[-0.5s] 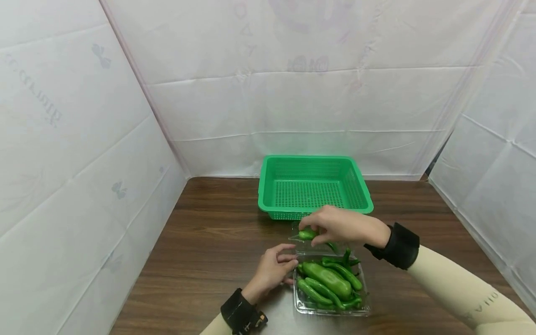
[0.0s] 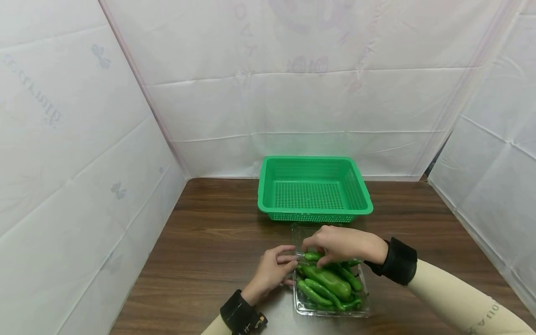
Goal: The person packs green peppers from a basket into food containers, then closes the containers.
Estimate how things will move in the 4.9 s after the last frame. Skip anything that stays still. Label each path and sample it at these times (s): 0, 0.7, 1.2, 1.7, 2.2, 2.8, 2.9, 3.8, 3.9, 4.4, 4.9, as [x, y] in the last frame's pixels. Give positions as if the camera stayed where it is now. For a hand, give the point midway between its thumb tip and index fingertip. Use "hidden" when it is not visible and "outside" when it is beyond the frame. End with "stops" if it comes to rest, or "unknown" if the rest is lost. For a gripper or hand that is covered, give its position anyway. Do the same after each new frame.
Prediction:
slender green pepper: [321, 259] [328, 261] [331, 267] stops
left hand: [291, 257] [290, 257] [290, 257] [291, 256] [287, 247] [286, 246] [287, 246] [289, 253] [289, 255] [289, 260] [288, 261]
right hand: [303, 264] [307, 264] [308, 266] [307, 266] [311, 252] [344, 230] [345, 235] [345, 247] [346, 249] [348, 253] [351, 253]

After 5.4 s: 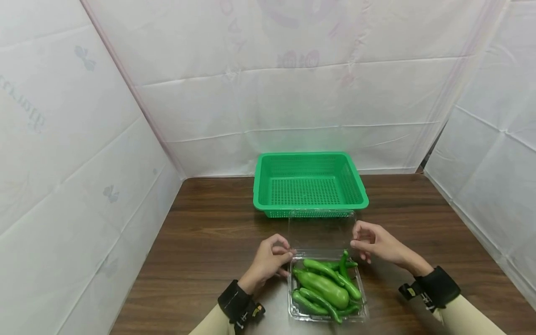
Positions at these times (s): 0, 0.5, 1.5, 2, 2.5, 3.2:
clear plastic clamshell container: [325, 275] [324, 266] [323, 259] [323, 261] stops
left hand: [284, 254] [282, 246] [292, 249] [292, 258] [289, 263] [288, 266]
right hand: [348, 245] [346, 245] [348, 248] [349, 258] [351, 266] [350, 290]

